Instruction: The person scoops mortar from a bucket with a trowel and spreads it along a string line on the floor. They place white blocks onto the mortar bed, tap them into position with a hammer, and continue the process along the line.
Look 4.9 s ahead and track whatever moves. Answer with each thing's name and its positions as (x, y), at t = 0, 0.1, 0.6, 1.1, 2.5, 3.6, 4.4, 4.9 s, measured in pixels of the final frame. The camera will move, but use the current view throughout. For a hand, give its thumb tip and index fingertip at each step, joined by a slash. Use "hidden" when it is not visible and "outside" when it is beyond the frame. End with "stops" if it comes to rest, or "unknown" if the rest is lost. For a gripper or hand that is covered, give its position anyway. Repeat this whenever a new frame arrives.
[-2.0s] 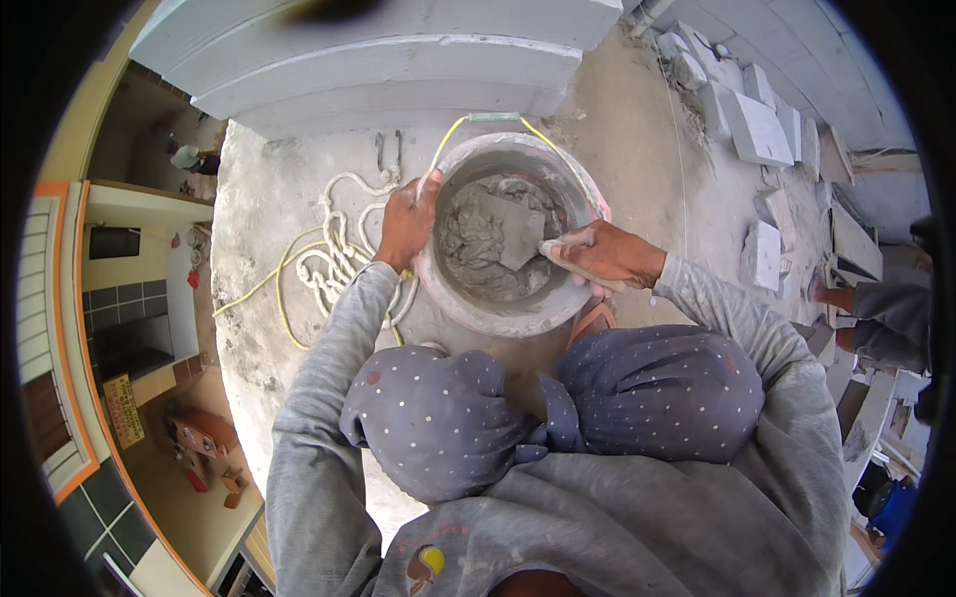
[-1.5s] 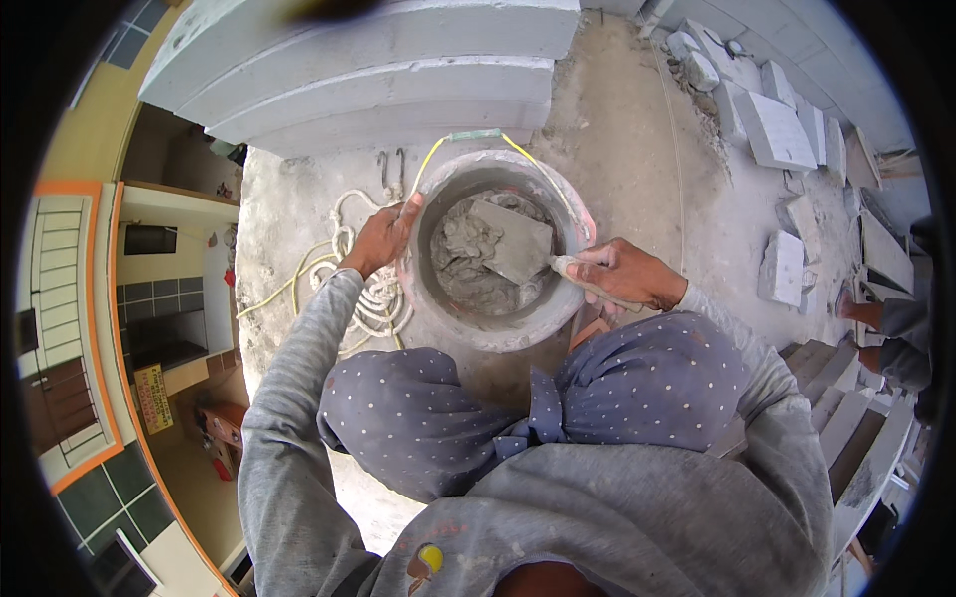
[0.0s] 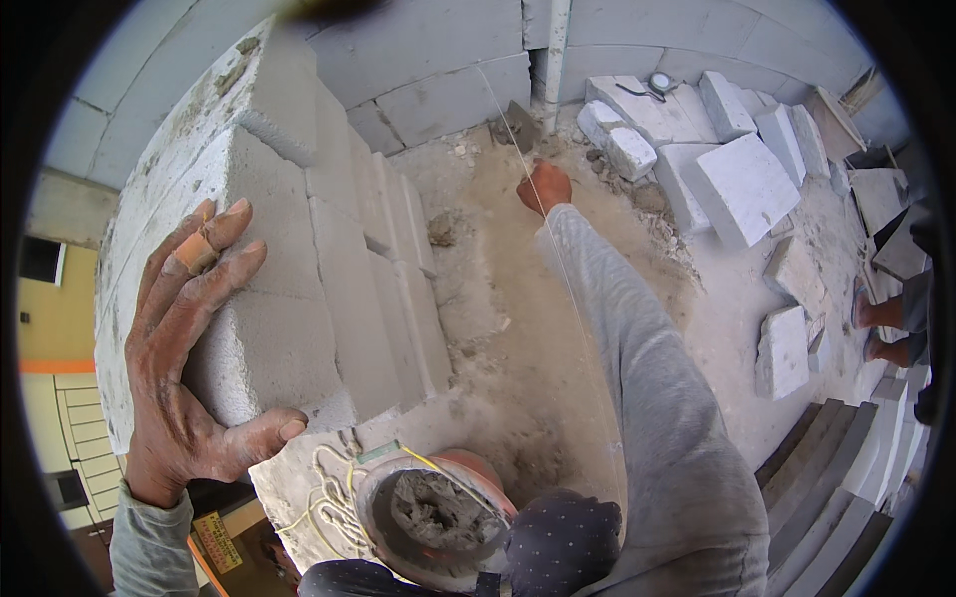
steel trowel with wooden handle: (517, 137) (516, 138) (521, 142) (523, 167) (545, 206) (521, 157) (667, 362) (430, 504)
left hand: (304, 427)/(254, 262) (305, 438)/(258, 264) (305, 442)/(257, 274) (309, 442)/(261, 274) (306, 487)/(254, 289) (306, 422)/(258, 263) (322, 438)/(236, 387) (370, 472)/(371, 460)
right hand: (527, 182)/(536, 174) (530, 186)/(535, 174) (529, 161)/(530, 166) (533, 191)/(530, 197) (528, 249)/(555, 225) (552, 178)/(560, 171) (691, 450)/(696, 403) (470, 529)/(463, 514)

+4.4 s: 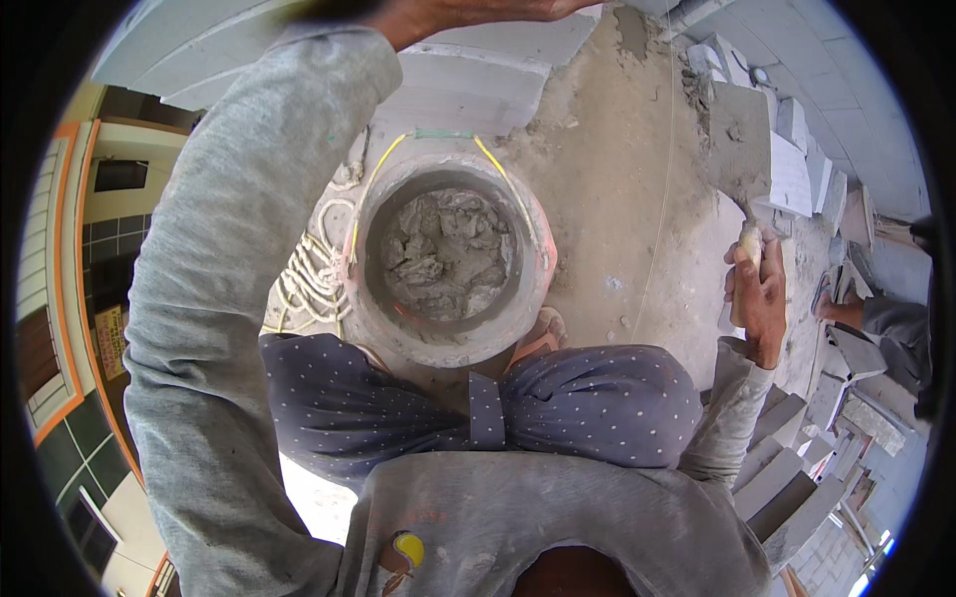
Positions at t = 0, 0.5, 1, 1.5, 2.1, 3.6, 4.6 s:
steel trowel with wooden handle: (742, 179) (465, 217) (497, 281) (471, 295) (698, 180) (636, 85) (634, 97)
left hand: outside (383, 182)/(384, 177) stops
right hand: (738, 257)/(745, 227) (498, 263)/(495, 244) (536, 326)/(546, 306) (520, 332)/(514, 306) (706, 248)/(703, 209) (646, 101)/(638, 108) (652, 109)/(643, 119)

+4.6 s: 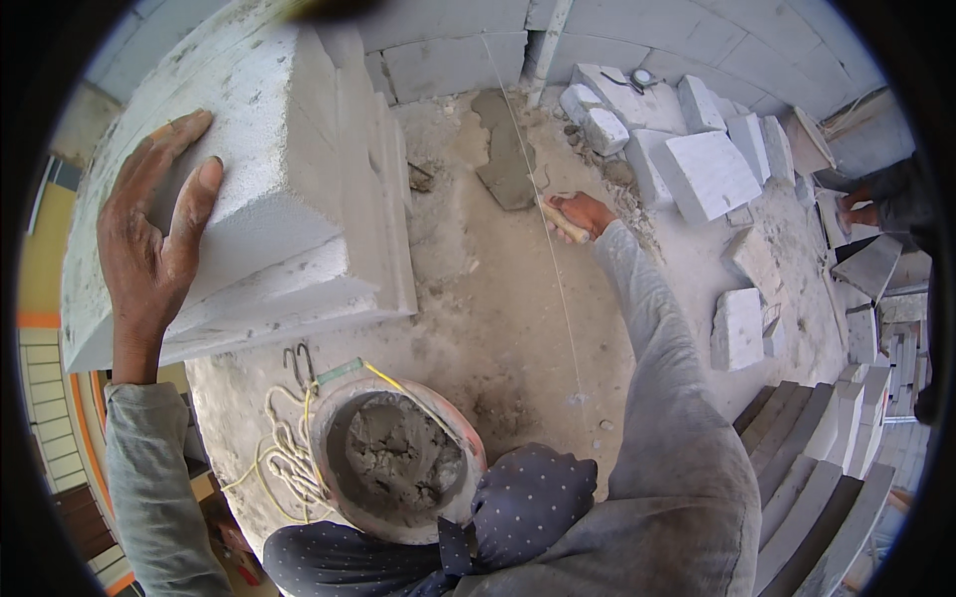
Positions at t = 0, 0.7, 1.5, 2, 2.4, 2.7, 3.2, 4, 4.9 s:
steel trowel with wooden handle: (526, 194) (537, 229) (410, 431) (433, 462) (437, 486) (446, 492) (633, 291) (547, 228) (561, 298)
mortar bucket with yellow handle: (397, 454) (397, 454) (400, 453) (415, 435) (415, 432) (415, 434) (399, 445) stops
left hand: (225, 179)/(198, 129) (232, 169)/(207, 108) (320, 417)/(309, 395) (335, 427)/(333, 407) (339, 426)/(332, 398) (336, 433)/(325, 397) (321, 442)/(316, 408) stops
right hand: (547, 199)/(546, 211) (557, 243)/(551, 245) (469, 455)/(456, 433) (489, 493)/(479, 479) (487, 503)/(469, 486) (489, 504)/(482, 478) (650, 357)/(644, 316) (559, 231)/(561, 242) (574, 312)/(571, 310)

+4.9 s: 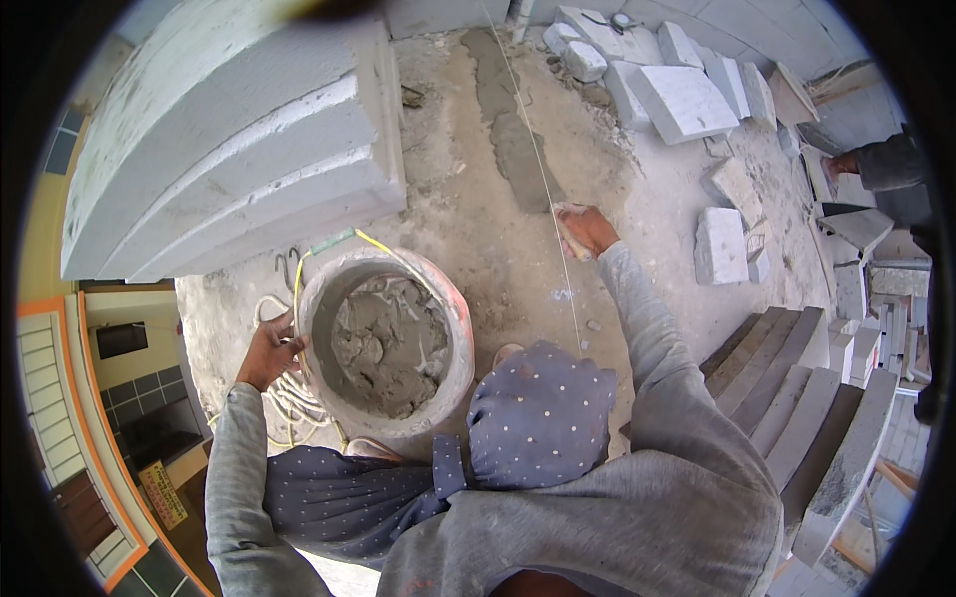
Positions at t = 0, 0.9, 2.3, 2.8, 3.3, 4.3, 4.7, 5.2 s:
steel trowel with wooden handle: (544, 199) (537, 178) (537, 183) (602, 234) (420, 303) (455, 332) (601, 207) (561, 214)
left hand: (306, 339)/(304, 306) (306, 341)/(307, 310) (309, 342)/(310, 312) (308, 332)/(313, 328) (330, 325)/(327, 329) (316, 335)/(320, 341) (303, 348)/(305, 346) (302, 353)/(302, 349)
right hand: (556, 209)/(554, 212) (560, 191)/(552, 196) (552, 197)/(555, 200) (612, 271)/(614, 267) (482, 330)/(463, 307) (521, 364)/(504, 337) (595, 249)/(606, 221) (573, 247)/(576, 233)

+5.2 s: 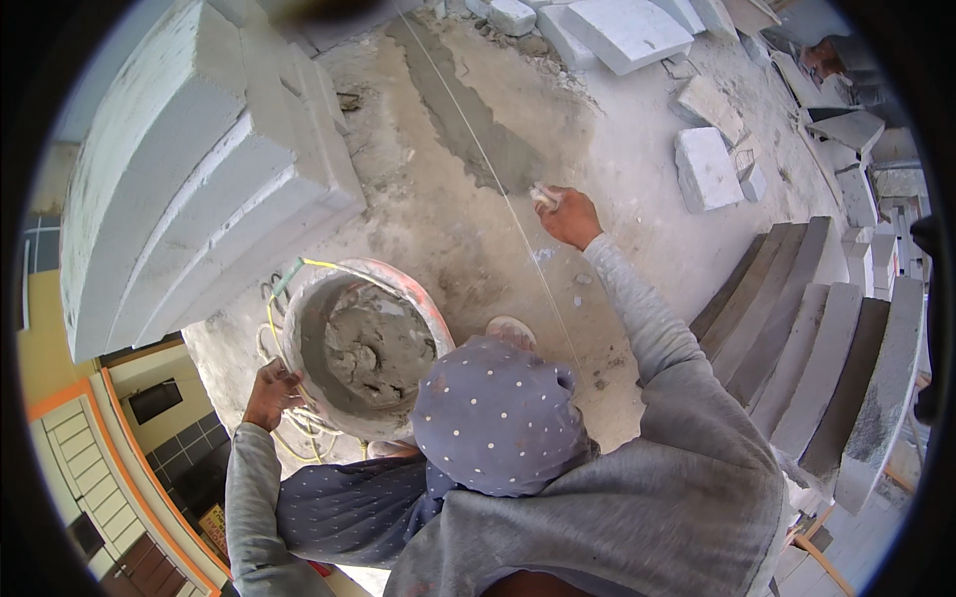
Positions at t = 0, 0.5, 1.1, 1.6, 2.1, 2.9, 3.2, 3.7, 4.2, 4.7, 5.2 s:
steel trowel with wooden handle: (521, 173) (503, 187) (522, 222) (524, 199) (523, 229) (418, 309) (430, 336) (434, 329) (590, 191) (538, 235) (550, 268)
mortar bucket with yellow handle: (367, 349) (367, 350) (367, 348) (368, 348) (368, 346) (382, 341) (381, 339) (381, 336) (375, 346) stops
left hand: (301, 371)/(301, 368) (303, 373)/(305, 367) (300, 372)/(301, 369) (302, 371)/(303, 367) (301, 369)/(303, 367) (316, 353)/(307, 346) (316, 346)/(310, 343) (306, 353)/(310, 355) (297, 364)/(305, 362) stops
right hand: (542, 204)/(543, 189) (516, 207)/(520, 189) (536, 239)/(534, 229) (548, 214)/(539, 215) (540, 250)/(534, 240) (452, 333)/(433, 312) (482, 356)/(458, 336) (495, 353)/(482, 329) (601, 253)/(606, 223) (554, 255)/(561, 242) (567, 291)/(561, 284)

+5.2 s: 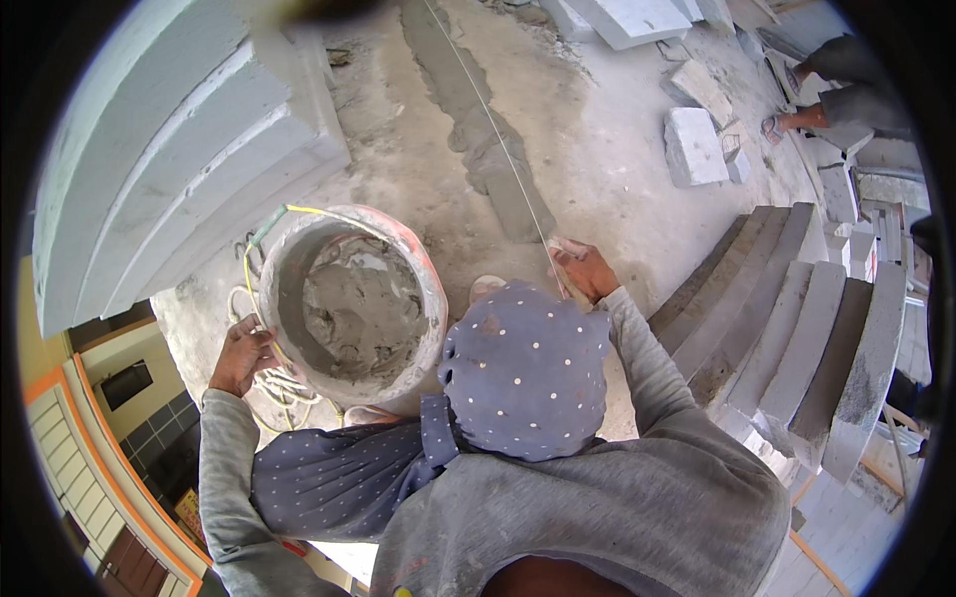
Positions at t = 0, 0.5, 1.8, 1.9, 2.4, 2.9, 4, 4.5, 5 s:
steel trowel with wooden handle: (536, 230) (521, 189) (532, 218) (532, 228) (591, 214) (353, 287) (353, 287) (353, 287) hidden
mortar bucket with yellow handle: (353, 304) (353, 305) (349, 316) (348, 316) (334, 323) (320, 346) (286, 315) stops
long white concrete block: (134, 119) (134, 119) (134, 119) (134, 119) (134, 119) (134, 119) (149, 194) (141, 154) (124, 169)
left hand: (272, 330)/(279, 321) (272, 329)/(279, 320) (274, 328)/(280, 318) (274, 325)/(280, 317) (283, 315)/(287, 311) (279, 289)/(292, 306) (38, 320)/(45, 333) unknown
right hand: (554, 252)/(547, 246) (545, 199)/(538, 197) (547, 243)/(543, 235) (546, 254)/(546, 243) (611, 269)/(608, 259) (366, 184)/(371, 128) outside unknown

